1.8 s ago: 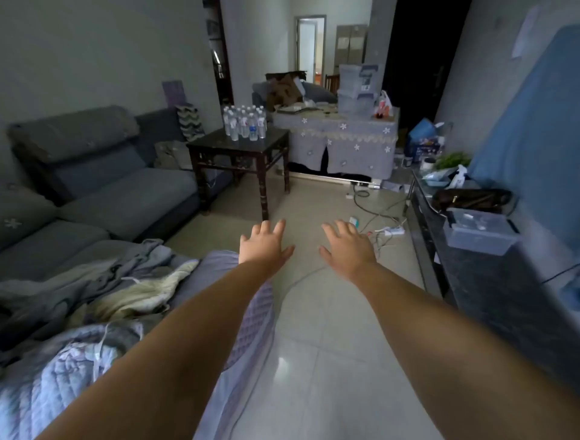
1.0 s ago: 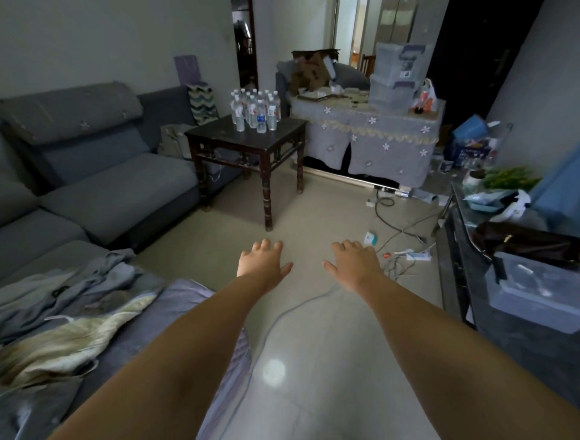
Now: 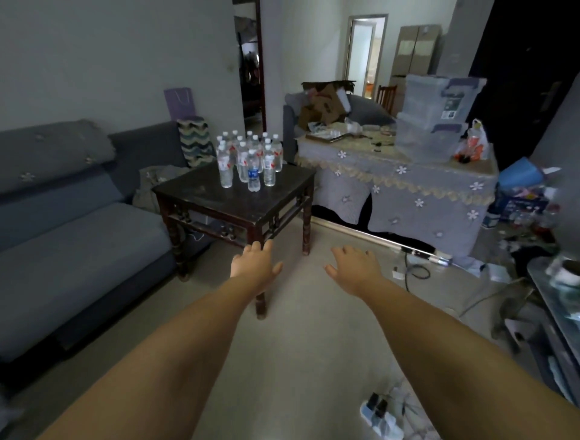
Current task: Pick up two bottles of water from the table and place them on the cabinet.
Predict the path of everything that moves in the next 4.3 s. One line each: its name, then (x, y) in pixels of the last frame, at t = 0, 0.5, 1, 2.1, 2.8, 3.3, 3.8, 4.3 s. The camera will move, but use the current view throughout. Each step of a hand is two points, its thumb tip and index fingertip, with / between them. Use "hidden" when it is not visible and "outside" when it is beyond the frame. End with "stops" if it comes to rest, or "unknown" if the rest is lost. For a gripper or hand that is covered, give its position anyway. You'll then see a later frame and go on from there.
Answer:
blue-label water bottle: (254, 171) (254, 171) (254, 171) (251, 172) (292, 154) (357, 167) (405, 211) (456, 311)
red-label water bottle: (269, 167) (269, 167) (269, 167) (266, 165) (313, 151) (377, 169) (421, 225) (458, 353)
left hand: (282, 263)/(268, 239) (276, 194)/(264, 186) (261, 169)/(251, 164) (259, 174)/(249, 175) (298, 157)/(292, 154) (357, 171)/(357, 173) (402, 218)/(408, 215) (445, 318)/(459, 320)
right hand: (325, 264)/(334, 253) (303, 195)/(308, 191) (288, 163)/(292, 160) (263, 173)/(265, 169) (308, 157)/(316, 155) (371, 171)/(383, 176) (413, 224)/(430, 234) (449, 338)/(468, 369)

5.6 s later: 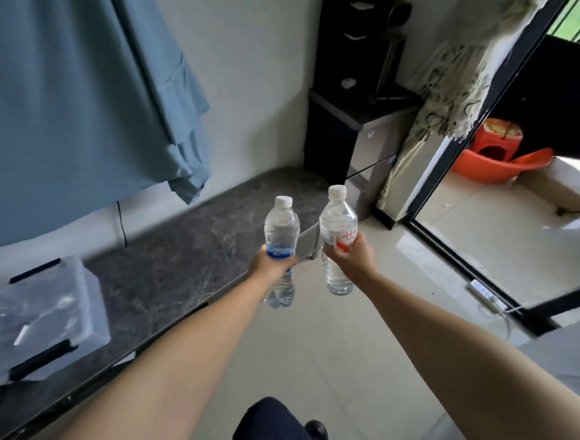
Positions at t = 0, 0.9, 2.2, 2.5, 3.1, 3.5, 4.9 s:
blue-label water bottle: (281, 249) (277, 150) (279, 163) (279, 163) (279, 163) hidden hidden
red-label water bottle: (338, 239) (316, 151) (295, 167) (292, 167) (292, 167) hidden hidden
left hand: (297, 257)/(283, 249) (287, 147)/(280, 145) (289, 161)/(275, 158) (283, 139)/(269, 131) (262, 121)/(243, 114) (231, 178)/(202, 187) unknown
right hand: (323, 245)/(340, 239) (304, 135)/(313, 133) (291, 160)/(298, 150) (296, 139)/(301, 130) (264, 113)/(255, 112) (231, 163)/(213, 164) unknown

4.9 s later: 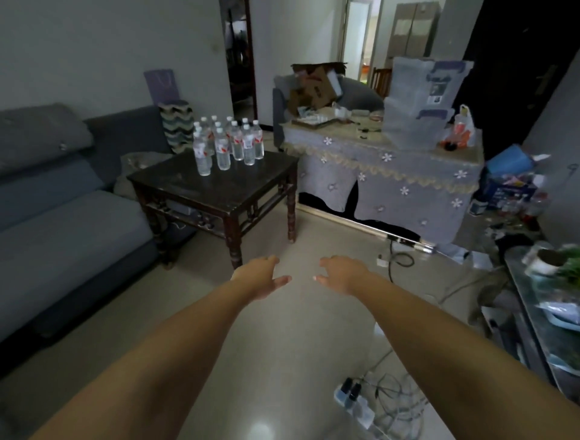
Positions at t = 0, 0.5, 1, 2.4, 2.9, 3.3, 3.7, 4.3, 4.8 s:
red-label water bottle: (202, 155) (202, 155) (202, 155) (200, 155) (226, 160) (269, 154) (309, 155) (366, 216) (386, 418)
red-label water bottle: (223, 151) (223, 151) (223, 151) (223, 153) (245, 157) (291, 153) (332, 160) (375, 248) outside
left hand: (287, 276)/(275, 259) (261, 198)/(251, 193) (244, 166)/(235, 166) (209, 157)/(196, 160) (235, 161)/(222, 165) (277, 157)/(267, 159) (314, 163)/(312, 160) (362, 226)/(369, 223) (364, 439)/(388, 429)
right hand: (313, 274)/(320, 261) (276, 201)/(283, 199) (262, 166)/(266, 166) (218, 157)/(224, 154) (243, 162)/(248, 159) (287, 158)/(292, 155) (325, 165)/(335, 166) (363, 245)/(380, 258) outside

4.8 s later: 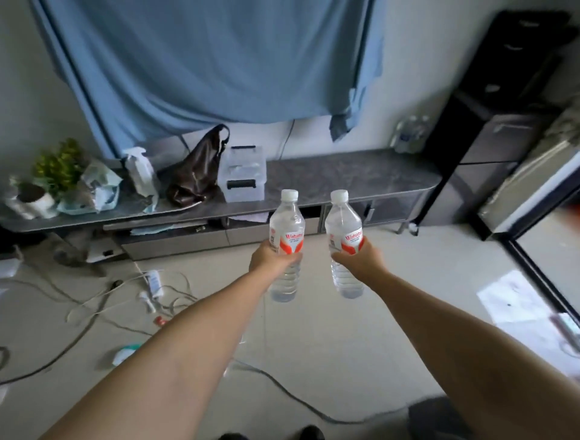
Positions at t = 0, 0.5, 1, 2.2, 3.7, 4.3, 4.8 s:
red-label water bottle: (286, 245) (390, 193) (395, 135) (393, 122) (396, 123) (396, 123) hidden
red-label water bottle: (345, 244) (438, 212) (439, 152) (413, 128) (408, 121) (408, 121) hidden
left hand: (307, 252)/(289, 246) (401, 205)/(385, 199) (404, 147)/(392, 144) (398, 130)/(390, 129) (404, 122)/(395, 117) (370, 121)/(355, 118) (377, 190)/(358, 196)
right hand: (333, 255)/(345, 245) (422, 216)/(434, 214) (425, 156)/(436, 158) (405, 129)/(411, 132) (408, 120)/(410, 119) (373, 117)/(365, 114) (365, 167)/(342, 163)

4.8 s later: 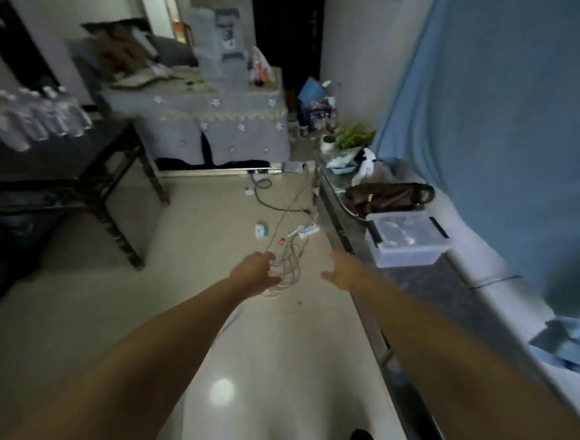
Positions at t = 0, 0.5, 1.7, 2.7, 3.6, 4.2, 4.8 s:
red-label water bottle: hidden (66, 115) (66, 115) (66, 115) (63, 111) (81, 106) (152, 102)
red-label water bottle: hidden (75, 108) (75, 108) (75, 108) (73, 107) (102, 103) (168, 100)
left hand: (276, 280)/(269, 261) (194, 239)/(183, 228) (85, 153)/(76, 150) (77, 118)/(71, 122) (75, 115)/(60, 116) (89, 108)/(79, 109) (160, 107)/(160, 106)
right hand: (317, 271)/(327, 251) (217, 227)/(222, 215) (105, 149)/(112, 144) (90, 112)/(95, 111) (68, 113)/(75, 109) (97, 107)/(106, 105) (166, 102)/(177, 103)

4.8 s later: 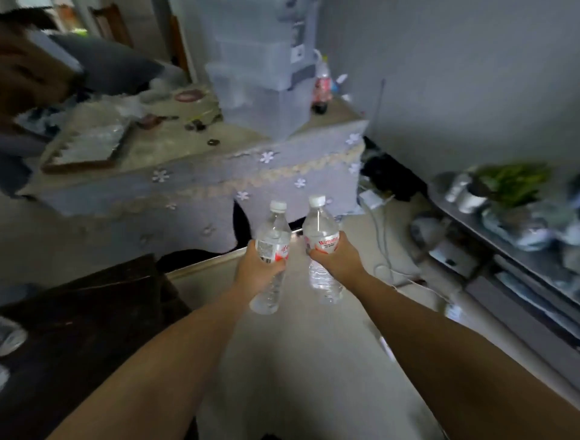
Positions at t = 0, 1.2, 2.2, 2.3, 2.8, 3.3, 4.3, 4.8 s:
red-label water bottle: (271, 257) outside hidden hidden hidden hidden hidden hidden
left hand: (292, 263)/(277, 251) outside unknown

